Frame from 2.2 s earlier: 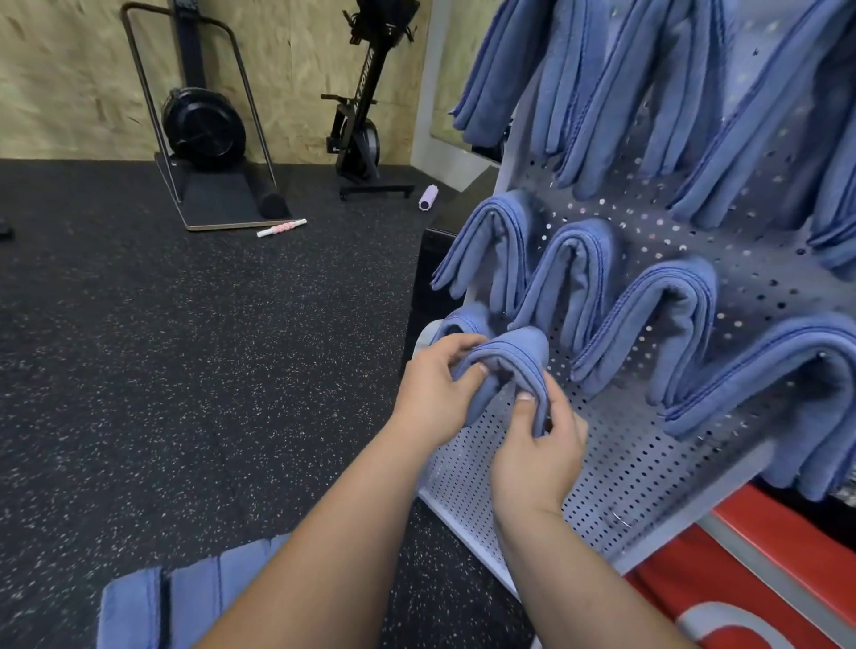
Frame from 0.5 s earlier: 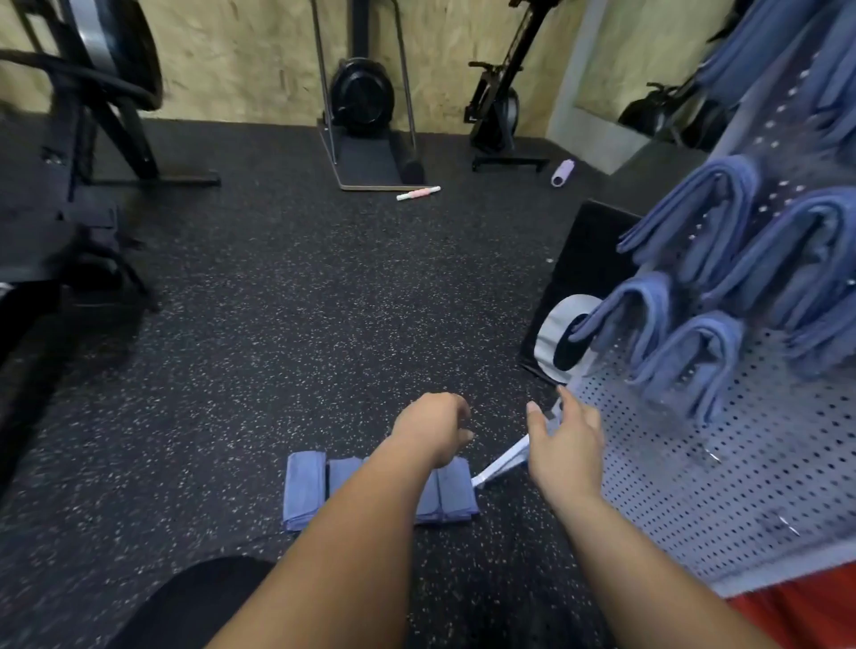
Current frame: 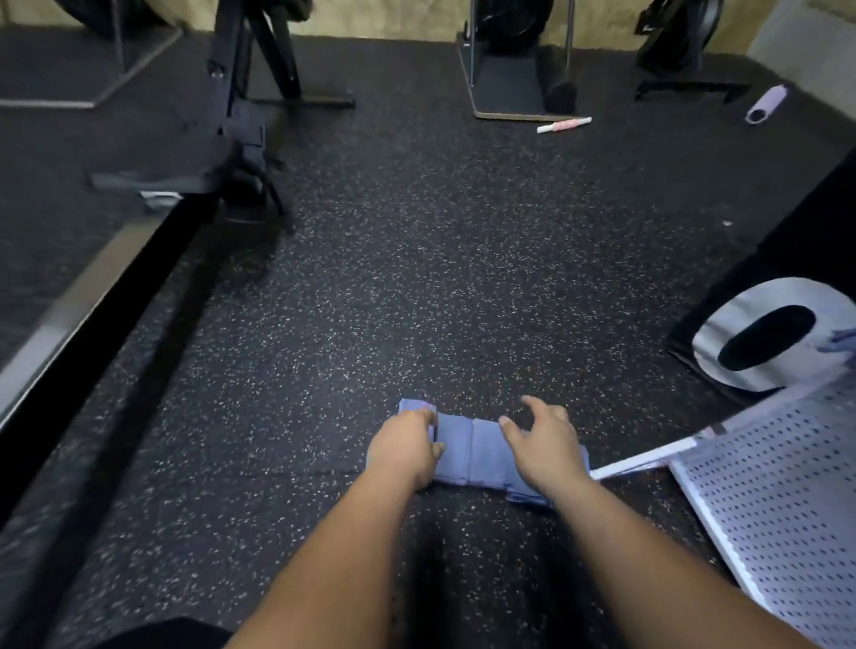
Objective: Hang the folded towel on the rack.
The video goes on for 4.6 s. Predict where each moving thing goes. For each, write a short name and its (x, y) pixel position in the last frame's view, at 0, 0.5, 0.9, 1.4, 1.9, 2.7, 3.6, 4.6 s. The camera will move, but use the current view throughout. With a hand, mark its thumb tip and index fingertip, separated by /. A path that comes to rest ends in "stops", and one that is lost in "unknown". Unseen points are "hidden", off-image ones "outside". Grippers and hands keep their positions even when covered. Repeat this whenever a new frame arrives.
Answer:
folded blue towel: (416, 412) (416, 412) (409, 429) (413, 431) (492, 408) (777, 448) outside outside
left hand: (438, 441)/(432, 421) (401, 456)/(395, 431) (409, 459)/(404, 443) (406, 443)/(402, 450) (478, 415)/(481, 401) (779, 432)/(757, 395) outside outside
right hand: (504, 416)/(525, 399) (432, 420)/(445, 396) (419, 422)/(420, 392) (422, 437)/(431, 421) (493, 403)/(508, 385) (789, 437)/(796, 409) outside outside

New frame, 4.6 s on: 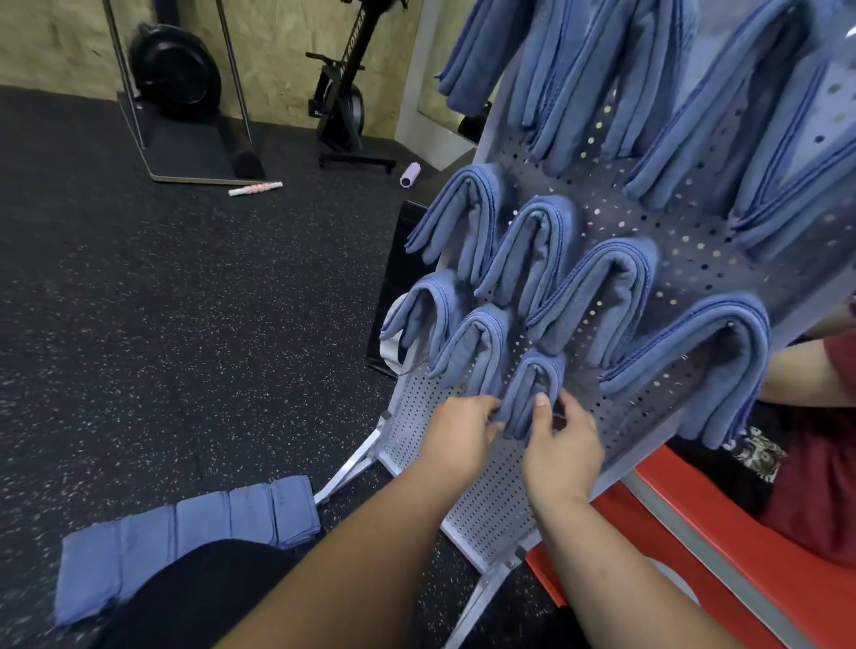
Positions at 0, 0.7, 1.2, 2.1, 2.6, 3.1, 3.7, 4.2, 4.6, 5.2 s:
folded blue towel: (294, 510) (294, 510) (294, 510) (294, 510) (295, 516) (300, 474) (320, 406) (417, 419) (502, 436) (597, 420)
left hand: (497, 421)/(499, 408) (330, 501)/(327, 479) (259, 529)/(252, 508) (267, 530)/(260, 509) (275, 530)/(271, 510) (287, 488)/(290, 467) (319, 420)/(312, 401) (406, 446)/(409, 430) (491, 457)/(499, 437) (588, 439)/(589, 416)
right hand: (545, 393)/(559, 387) (401, 433)/(430, 414) (312, 473)/(333, 453) (289, 490)/(298, 461) (294, 500)/(295, 478) (293, 464)/(308, 444) (320, 420)/(326, 383) (413, 440)/(428, 395) (530, 472)/(545, 445) (647, 465)/(666, 439)

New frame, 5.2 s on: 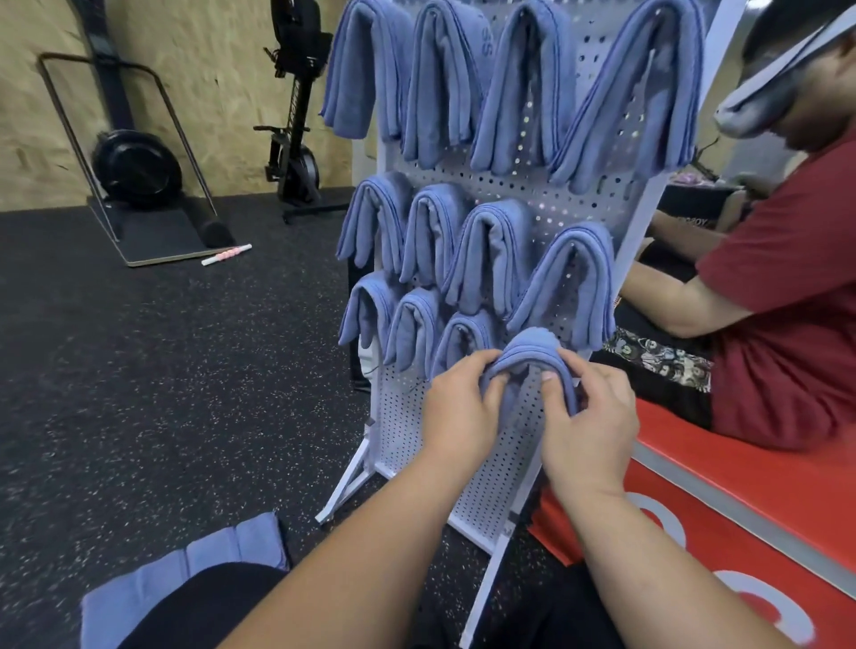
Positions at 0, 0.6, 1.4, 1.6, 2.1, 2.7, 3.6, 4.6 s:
folded blue towel: (261, 541) (261, 541) (261, 541) (261, 541) (261, 541) (261, 541) (261, 541) (266, 484)
left hand: (502, 370)/(502, 353) (515, 382)/(519, 367) (462, 440)/(457, 418) (409, 444)/(403, 424) (227, 502)/(219, 489) (186, 558)/(177, 544) (241, 561)/(232, 547) (251, 498)/(250, 481)
right hand: (550, 378)/(560, 353) (552, 366)/(556, 364) (513, 402)/(541, 382) (444, 415)/(470, 392) (288, 468)/(315, 438) (250, 525)/(265, 493) (257, 540)/(259, 507) (255, 475)/(265, 451)

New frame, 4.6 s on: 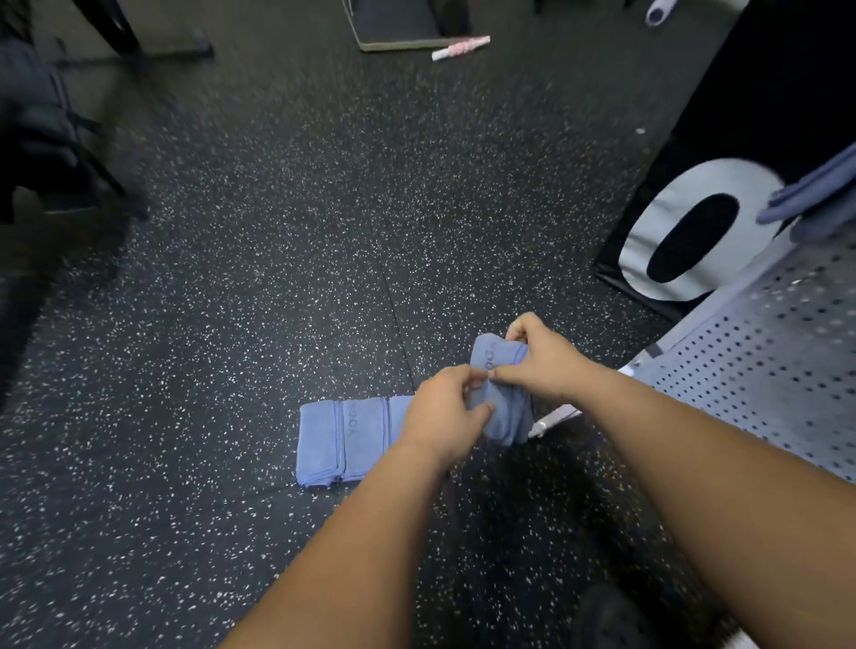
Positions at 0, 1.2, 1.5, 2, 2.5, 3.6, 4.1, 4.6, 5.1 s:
folded blue towel: (500, 388) (827, 464) (834, 463) (754, 342) (747, 302) (740, 323) (724, 310) stops
left hand: (485, 405)/(484, 379) (822, 493)/(854, 476) outside (744, 330)/(771, 318) (730, 288)/(752, 267) (684, 383)/(676, 358) (529, 453)/(518, 426) (415, 475)/(402, 448) (401, 461)/(391, 433)
right hand: (494, 376)/(513, 347) outside outside (826, 386)/(801, 358) (798, 337)/(814, 309) (752, 361)/(796, 343) (633, 389)/(677, 361) (496, 388)/(518, 370) (415, 420)/(427, 382)

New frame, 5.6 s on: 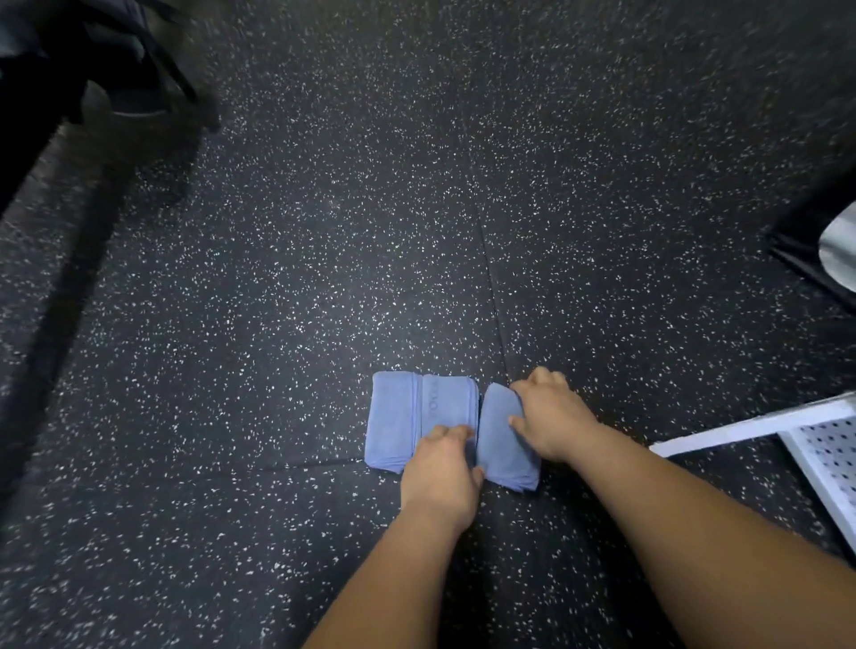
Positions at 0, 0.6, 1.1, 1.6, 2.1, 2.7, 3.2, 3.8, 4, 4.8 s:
folded blue towel: (507, 438) (555, 419) (738, 399) outside hidden hidden outside outside outside outside
left hand: (480, 462)/(472, 430) (527, 434)/(524, 402) (750, 445)/(680, 334) outside unknown
right hand: (509, 413)/(515, 383) (549, 408)/(555, 375) (749, 464)/(723, 369) outside unknown

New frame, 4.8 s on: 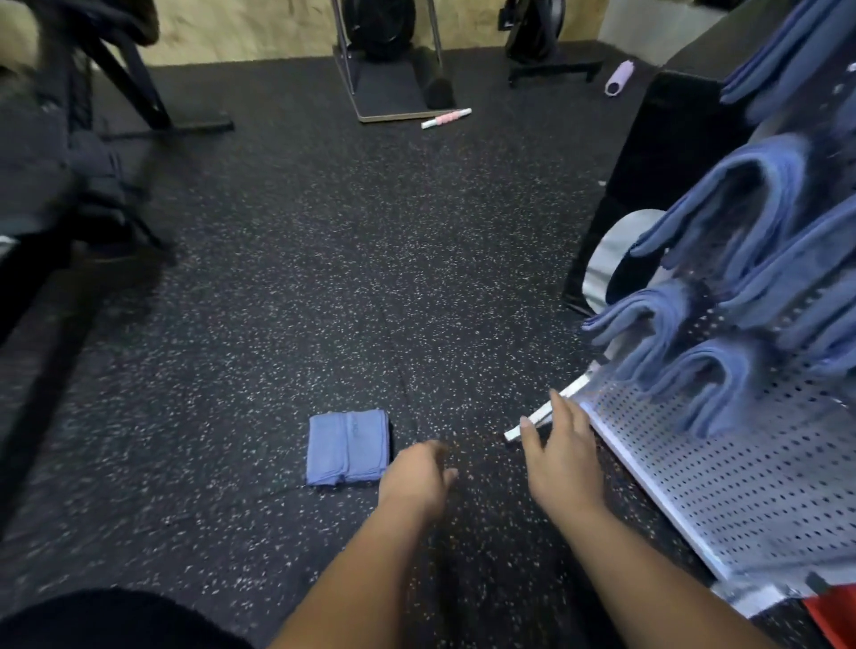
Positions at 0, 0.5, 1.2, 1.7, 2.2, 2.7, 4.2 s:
folded blue towel: (368, 446) (368, 446) (368, 446) (368, 446) (378, 441) (467, 385) (817, 438)
left hand: (454, 466)/(445, 449) (370, 463)/(358, 443) (350, 445)/(340, 427) (353, 459)/(343, 442) (363, 446)/(358, 434) (472, 405)/(460, 384) (765, 420)/(765, 400)
right hand: (523, 417)/(554, 390) (425, 436)/(441, 403) (379, 432)/(389, 398) (367, 429)/(371, 402) (381, 435)/(386, 416) (465, 396)/(471, 369) (840, 473)/outside

